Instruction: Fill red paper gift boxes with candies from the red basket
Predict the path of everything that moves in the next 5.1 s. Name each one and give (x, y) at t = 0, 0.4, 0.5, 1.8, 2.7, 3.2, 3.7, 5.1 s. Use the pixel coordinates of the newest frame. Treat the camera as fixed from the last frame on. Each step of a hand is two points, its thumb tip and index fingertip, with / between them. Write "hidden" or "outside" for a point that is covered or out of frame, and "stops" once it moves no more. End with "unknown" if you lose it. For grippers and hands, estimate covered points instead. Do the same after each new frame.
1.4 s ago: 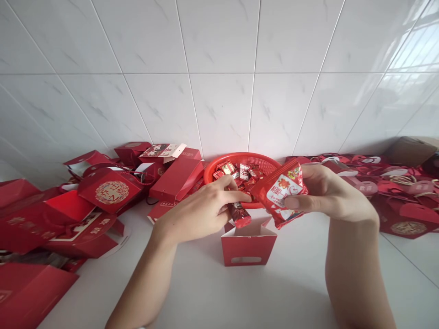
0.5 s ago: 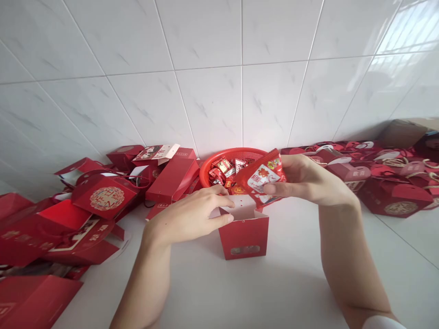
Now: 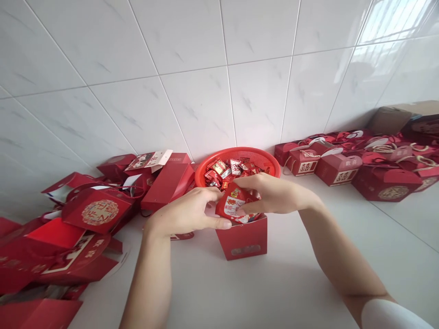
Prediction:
red paper gift box with window: (242, 234) (245, 235) (246, 235) (249, 237) (247, 223) (245, 220) (244, 221) hidden
red and white snack packets: (237, 203) (244, 213) (242, 214) hidden hidden hidden hidden hidden
left hand: (233, 223)/(230, 213) (234, 227)/(238, 205) (236, 227)/(238, 204) (239, 229)/(247, 211) (233, 198)/(241, 180) (227, 205)/(239, 193) (225, 208)/(228, 209) (248, 197)/(234, 205)
right hand: (236, 213)/(246, 205) (246, 222)/(239, 218) (244, 225)/(235, 217) (235, 267)/(251, 245) (254, 200)/(250, 193) (256, 200)/(252, 194) (257, 196)/(253, 198) unknown

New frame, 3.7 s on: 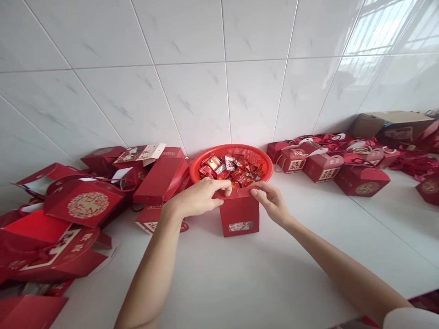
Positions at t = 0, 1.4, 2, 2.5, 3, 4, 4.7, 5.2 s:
red paper gift box with window: (161, 179) (161, 179) (161, 179) (161, 179) (161, 179) (165, 175) (203, 204) (231, 222)
left hand: (221, 200)/(224, 201) (243, 190)/(229, 198) (247, 190)/(233, 193) (247, 192)/(237, 195) (144, 185)/(151, 174) (147, 197)/(152, 178) (166, 172)/(167, 185) (227, 211)/(233, 208)

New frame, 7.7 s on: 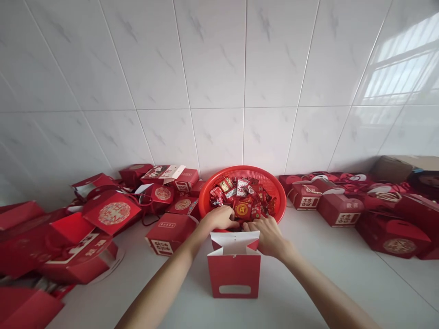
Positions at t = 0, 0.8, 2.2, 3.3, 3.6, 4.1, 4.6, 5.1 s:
bunch of red wrapped candies: hidden hidden hidden (256, 189) (252, 189) (247, 189) (245, 192) (255, 196)
left hand: (237, 226)/(230, 228) (235, 224)/(234, 225) (237, 197)/(239, 201) (238, 207)/(243, 202) (239, 199)/(240, 193) (235, 195)/(236, 190) (239, 196)/(239, 192) (233, 223)/(242, 212)
right hand: (251, 233)/(251, 236) (250, 237)/(250, 239) (243, 193)/(240, 197) (254, 187)/(257, 192) (250, 191)/(253, 193) (247, 197)/(247, 192) (243, 193)/(242, 190) (253, 190)/(255, 190)

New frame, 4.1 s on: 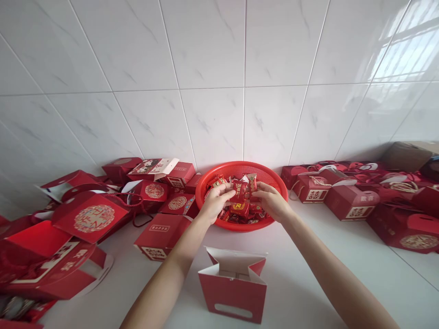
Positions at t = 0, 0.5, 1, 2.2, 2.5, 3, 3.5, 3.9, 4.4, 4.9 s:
red paper gift box with window: (233, 288) (233, 288) (233, 288) (233, 288) (233, 288) (233, 288) (233, 288) (233, 288) (233, 288) (237, 278)
bunch of red wrapped candies: (250, 185) (248, 188) (259, 192) (261, 190) (274, 183) (276, 177) (274, 182) (260, 191) (279, 193) (268, 207)
small red wrapped candies: hidden hidden hidden hidden hidden hidden (242, 184) (232, 197) (225, 252) hidden
left hand: (236, 191)/(237, 185) (240, 193)/(240, 187) (234, 222)/(244, 208) (237, 213)/(248, 195) (241, 210)/(255, 202) (263, 217)/(271, 211) (251, 186)/(247, 189) (241, 201)/(237, 201) (236, 259)/(255, 231) (222, 253)/(230, 247)
right hand: (250, 194)/(249, 188) (246, 190)/(244, 185) (257, 186)/(259, 185) (258, 185)/(258, 184) (271, 176)/(271, 175) (273, 174)/(273, 171) (268, 177)/(266, 176) (251, 200)/(250, 194) (277, 203)/(279, 191) (269, 213)/(269, 199)

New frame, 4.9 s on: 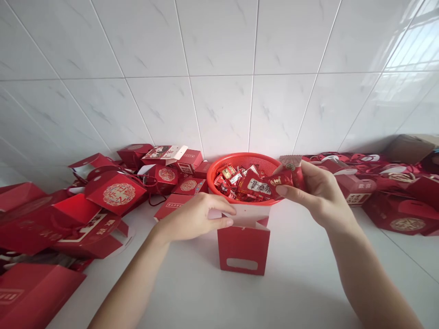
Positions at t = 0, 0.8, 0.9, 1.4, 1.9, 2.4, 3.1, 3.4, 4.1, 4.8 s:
red paper gift box with window: (244, 243) (245, 220) (246, 220) (245, 222) (246, 221) (246, 221) (246, 223) (247, 224) (247, 223) (242, 216)
bunch of red wrapped candies: (274, 182) (265, 190) (258, 190) (253, 202) (264, 191) (258, 187) (249, 203) hidden hidden hidden
left hand: (233, 221)/(239, 219) (239, 210)/(241, 191) (239, 210)/(241, 191) (238, 213)/(243, 191) (239, 211)/(241, 192) (239, 211)/(242, 192) (238, 214)/(242, 190) (239, 215)/(243, 191) (241, 211)/(244, 192) (235, 192)/(235, 174)
right hand: (275, 186)/(275, 176) (254, 195)/(258, 195) (252, 195)/(257, 191) (244, 207)/(239, 206) (260, 180)/(257, 183) (256, 182)/(254, 185) (250, 208)/(244, 207) (255, 211)/(247, 214) (253, 212)/(238, 219) (258, 202)/(254, 175)

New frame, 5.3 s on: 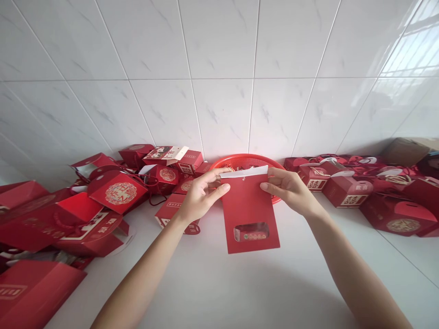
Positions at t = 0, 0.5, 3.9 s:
left hand: (231, 185)/(232, 171) (230, 188)/(234, 186) (111, 176)/(118, 169)
right hand: (261, 185)/(262, 187) (260, 186)/(257, 187) (270, 233)/(268, 240)

